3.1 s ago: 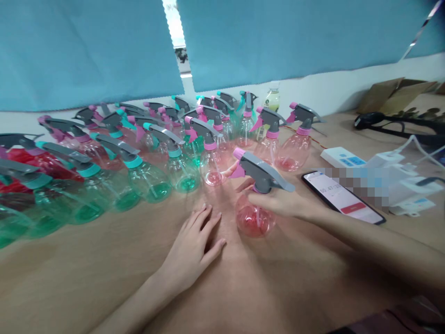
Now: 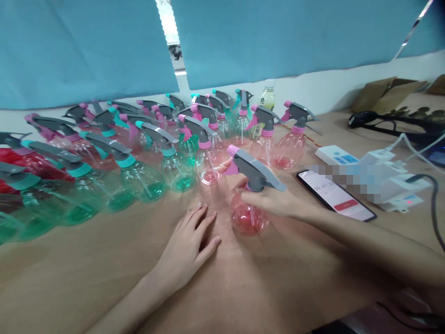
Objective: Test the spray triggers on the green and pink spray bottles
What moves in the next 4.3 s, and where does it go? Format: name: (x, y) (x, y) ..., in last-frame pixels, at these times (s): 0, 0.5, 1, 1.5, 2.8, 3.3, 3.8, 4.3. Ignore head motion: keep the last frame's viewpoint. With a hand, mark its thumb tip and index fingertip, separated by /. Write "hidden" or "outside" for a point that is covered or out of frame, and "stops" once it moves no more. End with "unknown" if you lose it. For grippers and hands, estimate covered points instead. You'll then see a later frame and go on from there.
pink spray bottle with grey head: (251, 203) (251, 205) (250, 205) (250, 205) (251, 222) (254, 212) (253, 169) (237, 152)
right hand: (242, 194)/(237, 191) (243, 192)/(225, 181) (245, 192)/(241, 188) (243, 193)/(237, 190) (233, 196)/(236, 160) (246, 224)/(258, 185) (246, 180)/(254, 154) (233, 168)/(240, 144)

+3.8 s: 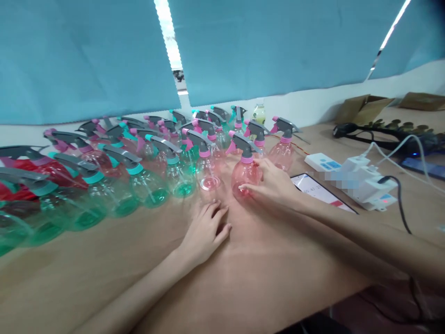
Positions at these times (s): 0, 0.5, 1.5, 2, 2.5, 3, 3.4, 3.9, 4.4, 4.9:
pink spray bottle with grey head: (246, 173) (234, 160) (229, 161) stops
pink spray bottle with grey head: (258, 147) (258, 147) (257, 152) (268, 165) (254, 196) (226, 214) (226, 222) (254, 208) (258, 206) (258, 207)
left hand: (229, 225)/(228, 210) (235, 215)/(234, 202) (242, 199)/(245, 195) (250, 198)/(247, 185) (259, 223)/(242, 183) (239, 238)/(223, 198) (238, 248)/(228, 203) (220, 239)/(220, 216) stops
right hand: (243, 185)/(248, 161) (231, 174)/(237, 153) (249, 155)/(260, 144) (263, 172)/(269, 157) (253, 206)/(256, 182) (220, 227)/(214, 193) (206, 219)/(192, 186) (249, 196)/(235, 183) (256, 196)/(252, 191) (257, 198)/(268, 196)

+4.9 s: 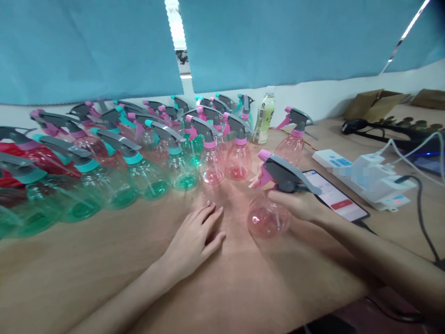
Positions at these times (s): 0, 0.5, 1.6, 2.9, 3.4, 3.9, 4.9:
right hand: (268, 193)/(281, 193) (269, 195)/(252, 185) (266, 194)/(247, 177) (267, 193)/(262, 190) (267, 194)/(264, 193) (271, 194)/(264, 191) (269, 195)/(268, 195)

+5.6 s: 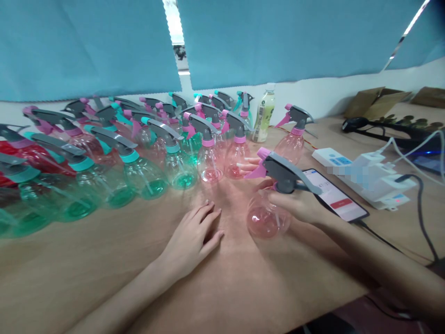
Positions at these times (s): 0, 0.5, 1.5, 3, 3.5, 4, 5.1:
right hand: (267, 194)/(264, 193) (267, 194)/(260, 187) (269, 195)/(263, 191) (271, 194)/(278, 191) unknown

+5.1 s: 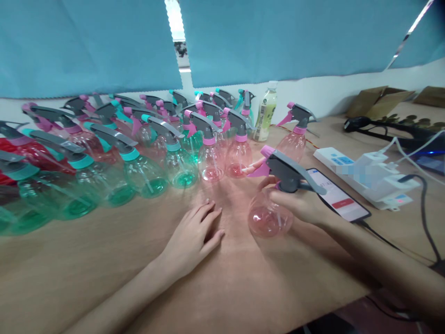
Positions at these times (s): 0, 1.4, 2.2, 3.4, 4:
right hand: (271, 193)/(268, 191) (273, 193)/(267, 182) (270, 192)/(260, 186) (271, 192)/(262, 179) (271, 193)/(260, 184)

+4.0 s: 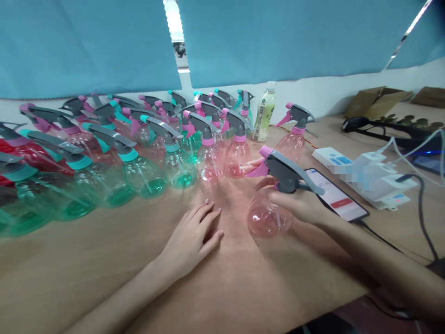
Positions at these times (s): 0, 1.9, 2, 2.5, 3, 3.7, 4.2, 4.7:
pink spray bottle with grey head: (273, 204) (271, 200) (271, 200) (273, 203) (282, 167) (265, 144) stops
left hand: (221, 230)/(221, 213) (224, 229)/(223, 214) (228, 231)/(227, 217) (237, 235)/(235, 216) (251, 223)/(251, 207) (264, 203)/(265, 189) (265, 200)/(268, 188) (275, 199)/(281, 190)
right hand: (269, 194)/(258, 184) (266, 187)/(258, 180) (266, 186)/(254, 174) (259, 201)/(263, 160) (272, 171)/(282, 165) (258, 144)/(263, 132) (296, 135)/(297, 139) (283, 126)/(288, 125)

